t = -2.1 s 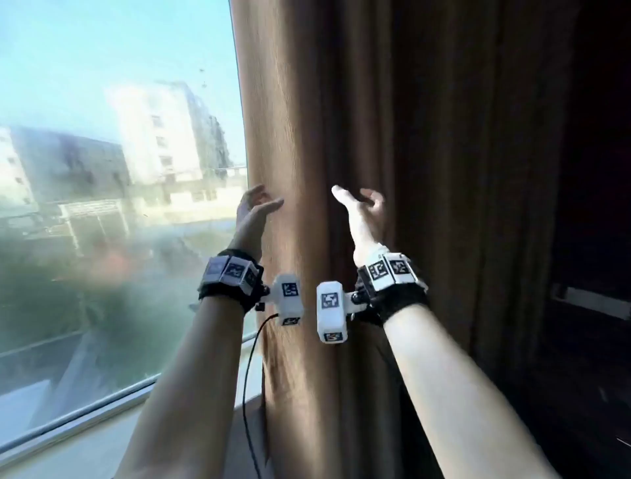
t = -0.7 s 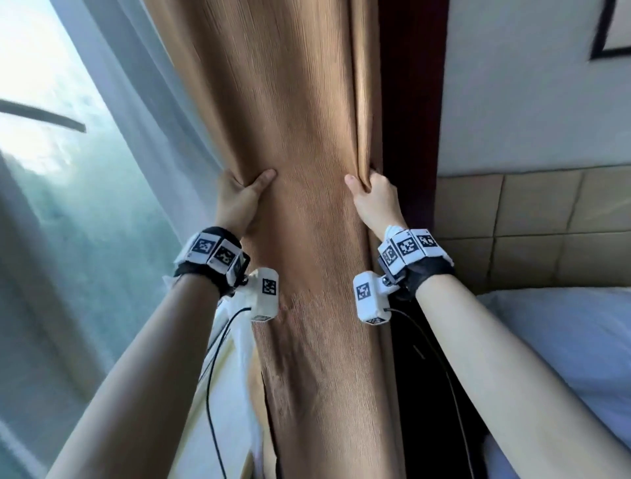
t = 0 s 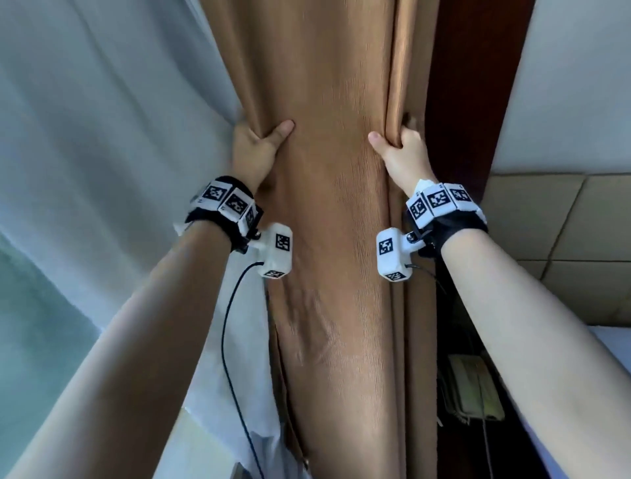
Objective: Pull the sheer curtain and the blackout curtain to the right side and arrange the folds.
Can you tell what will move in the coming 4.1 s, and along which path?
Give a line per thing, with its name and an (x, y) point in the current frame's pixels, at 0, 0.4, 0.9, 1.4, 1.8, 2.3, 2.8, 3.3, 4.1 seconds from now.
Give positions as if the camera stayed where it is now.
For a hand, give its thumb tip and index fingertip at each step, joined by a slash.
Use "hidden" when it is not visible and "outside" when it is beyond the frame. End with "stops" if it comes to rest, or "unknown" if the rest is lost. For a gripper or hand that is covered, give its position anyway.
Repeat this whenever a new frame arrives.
brown blackout curtain: (335, 207) (337, 182) (341, 188) (345, 199) (329, 242) (338, 303) (381, 295) (400, 293) (435, 336)
white sheer curtain: (128, 168) (128, 168) (128, 168) (128, 168) (128, 168) (128, 168) (128, 168) (243, 267) (245, 311)
left hand: (292, 120)/(274, 120) (296, 108)/(284, 113) (304, 116)/(294, 122) (307, 167)/(286, 154) (293, 353)/(277, 287) (221, 391)/(228, 324) (221, 375)/(128, 293) (234, 376)/(217, 361) (256, 455)/(246, 456)
right hand: (371, 132)/(373, 137) (354, 122)/(358, 125) (367, 135)/(370, 135) (383, 169)/(393, 171) (270, 317)/(321, 250) (327, 376)/(328, 308) (333, 402)/(359, 395) (374, 434)/(356, 367) outside/(422, 422)

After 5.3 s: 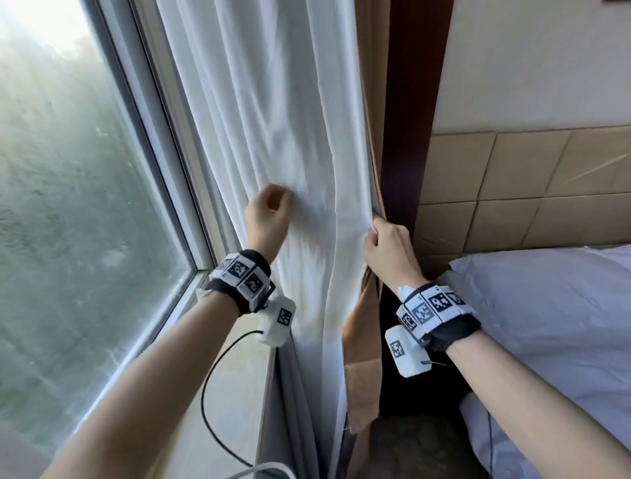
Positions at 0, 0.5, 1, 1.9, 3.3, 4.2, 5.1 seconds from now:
brown blackout curtain: (377, 178) (389, 185) (397, 192) (394, 184) (400, 187) (410, 192) (403, 193)
white sheer curtain: (311, 212) (322, 218) (328, 228) (325, 230) (330, 215) (348, 222) (329, 243)
left hand: (289, 198)/(292, 200) (330, 193)/(322, 188) (325, 198)/(315, 197) (302, 191)/(300, 190) (366, 250)/(368, 248) (336, 188)/(326, 195) (282, 212)/(273, 229)
right hand: (376, 233)/(374, 242) (387, 228)/(391, 242) (393, 228)/(391, 238) (396, 224)/(389, 230) (396, 233)/(397, 235) (397, 236)/(400, 247) (401, 232)/(400, 234)

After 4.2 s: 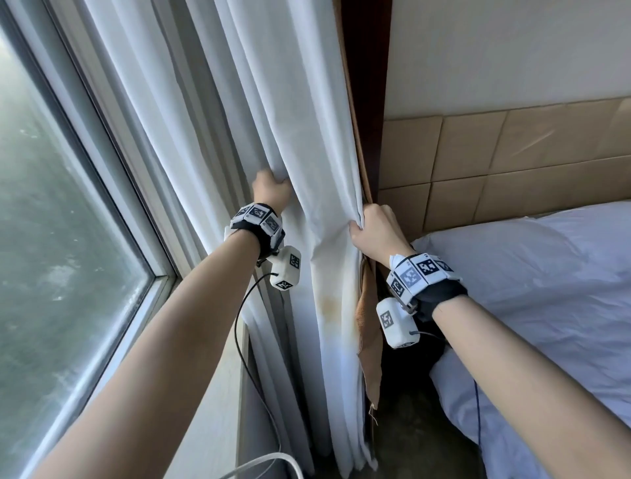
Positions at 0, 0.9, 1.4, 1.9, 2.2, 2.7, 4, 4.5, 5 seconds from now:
brown blackout curtain: (364, 178) (357, 179) (341, 179) (360, 182) (362, 181) (364, 186) (365, 173) (362, 181) (346, 173)
white sheer curtain: (306, 212) (288, 232) (290, 219) (300, 220) (299, 233) (313, 232) (312, 216) (304, 227) (298, 212)
left hand: (292, 179)/(283, 187) (237, 207)/(230, 226) (329, 224)/(321, 234) (336, 248)/(345, 232) (270, 204)/(248, 191) (303, 185)/(284, 182) (293, 174)/(278, 169) (257, 198)/(253, 178) (317, 239)/(324, 223)
right hand: (355, 222)/(359, 232) (359, 218)/(358, 219) (335, 221)/(331, 221) (333, 214)/(348, 219) (351, 218)/(358, 222) (345, 226)/(351, 218) (345, 222)/(356, 216) (350, 218)/(355, 220) (329, 229)/(328, 227)

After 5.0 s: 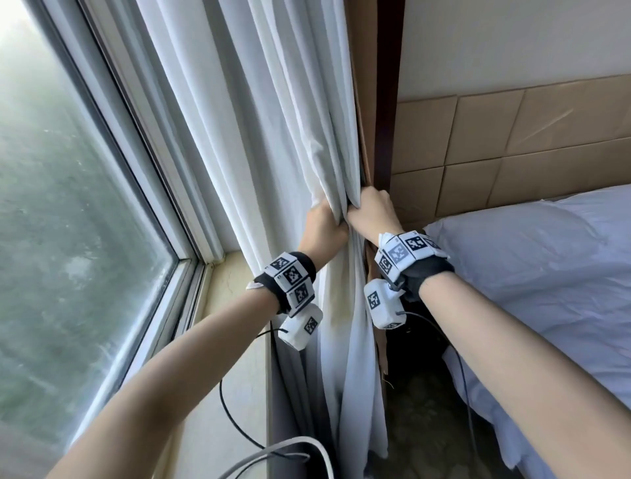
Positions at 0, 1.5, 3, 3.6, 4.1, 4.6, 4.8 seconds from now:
brown blackout curtain: (368, 153) (394, 160) (385, 169) (380, 126) (384, 154) (388, 162) (392, 161)
white sheer curtain: (320, 193) (332, 216) (334, 221) (333, 208) (341, 212) (344, 209) (345, 208)
left hand: (339, 219)/(346, 204) (303, 180)/(291, 204) (360, 194)/(349, 212) (302, 186)/(275, 174) (324, 189)/(328, 185) (329, 172)/(330, 167) (359, 172)/(335, 173)
right hand: (352, 209)/(350, 207) (384, 206)/(388, 199) (365, 207)/(362, 208) (355, 205)/(373, 206) (342, 210)/(348, 208) (338, 216)/(350, 204) (339, 217)/(352, 205)

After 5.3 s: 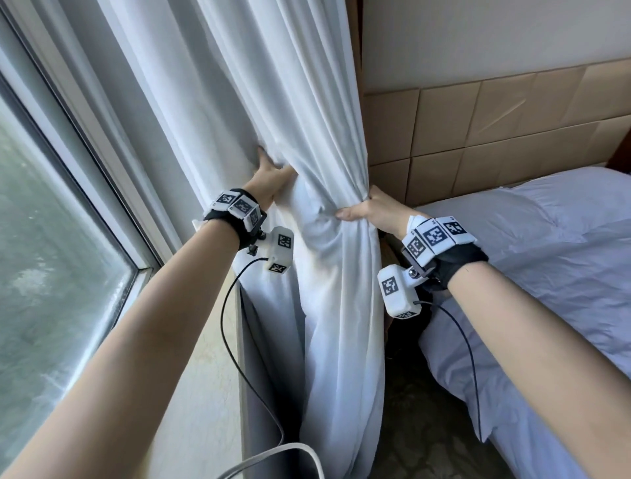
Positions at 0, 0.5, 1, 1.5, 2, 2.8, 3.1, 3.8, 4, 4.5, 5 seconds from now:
brown blackout curtain: (362, 109) (379, 142) (357, 145) (336, 148) (348, 145) (353, 134) (358, 139) (364, 138) (359, 130) (348, 137) (345, 128)
white sheer curtain: (320, 202) (327, 199) (318, 200) (294, 200) (299, 183) (310, 188) (316, 192) (321, 191) (317, 193) (309, 193) (313, 187)
left hand: (301, 168)/(264, 149) (307, 168)/(304, 152) (260, 165)/(245, 183) (312, 170)/(291, 188) (301, 168)/(321, 191) (301, 181)/(298, 176) (298, 185)/(291, 174) (310, 184)/(312, 178) (297, 180)/(294, 178) (305, 186)/(298, 206) (323, 168)/(334, 187)
right hand: (328, 215)/(336, 195) (345, 217)/(337, 206) (359, 187)/(374, 188) (323, 214)/(327, 211) (320, 209)/(329, 206) (320, 220)/(332, 204) (330, 216)/(344, 201) (328, 218)/(341, 204) (334, 212)/(346, 202) (339, 215)/(342, 205) (315, 209)/(322, 197)

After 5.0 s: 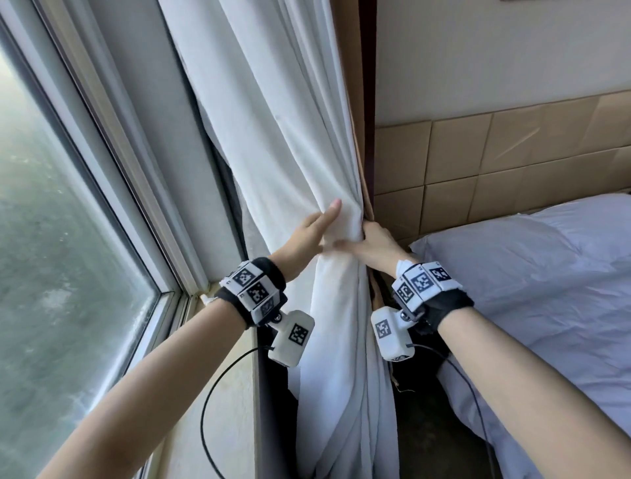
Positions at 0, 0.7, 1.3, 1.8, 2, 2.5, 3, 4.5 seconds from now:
brown blackout curtain: (361, 163) (369, 166) (372, 164) (354, 181) (364, 174) (380, 187) (373, 181) (355, 178)
white sheer curtain: (330, 217) (331, 222) (331, 228) (319, 225) (334, 219) (353, 222) (345, 220) (326, 208)
left hand: (340, 201)/(350, 217) (314, 227)/(323, 216) (300, 222)/(296, 224) (338, 230)/(314, 247) (348, 237)/(335, 248) (301, 214)/(301, 218) (273, 186)/(264, 189) (341, 233)/(333, 227)
right hand: (332, 238)/(339, 226) (340, 251)/(349, 236) (351, 241)/(357, 230) (341, 241)/(349, 237) (352, 243)/(358, 238) (362, 246)/(367, 239) (351, 257)/(357, 249) (323, 255)/(339, 240)

